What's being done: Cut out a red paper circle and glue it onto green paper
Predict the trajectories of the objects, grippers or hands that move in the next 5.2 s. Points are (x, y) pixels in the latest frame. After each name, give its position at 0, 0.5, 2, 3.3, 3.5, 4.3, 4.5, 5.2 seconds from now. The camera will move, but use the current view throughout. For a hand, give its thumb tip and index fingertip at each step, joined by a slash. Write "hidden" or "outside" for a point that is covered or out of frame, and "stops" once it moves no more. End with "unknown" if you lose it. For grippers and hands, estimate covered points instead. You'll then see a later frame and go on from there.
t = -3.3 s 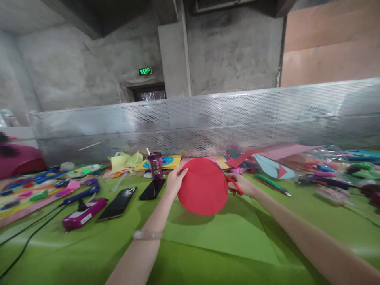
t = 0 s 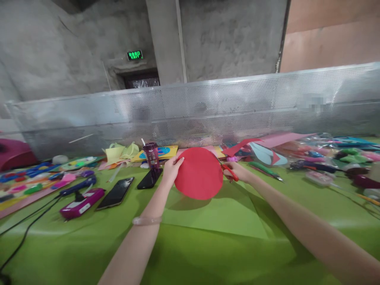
red paper circle: (198, 173) (198, 174) (205, 195) (207, 165) (201, 165) stops
red-handled scissors: (227, 169) (227, 168) (222, 165) (234, 155) (230, 157) (228, 161) stops
left hand: (184, 158)/(185, 157) (184, 158)/(185, 158) (198, 168)/(199, 166) (190, 162)/(190, 160) (184, 158)/(185, 158) stops
right hand: (223, 173)/(223, 173) (223, 173)/(222, 174) (216, 170)/(217, 171) (224, 156)/(225, 157) (223, 159)/(226, 164) (227, 168)/(231, 172) stops

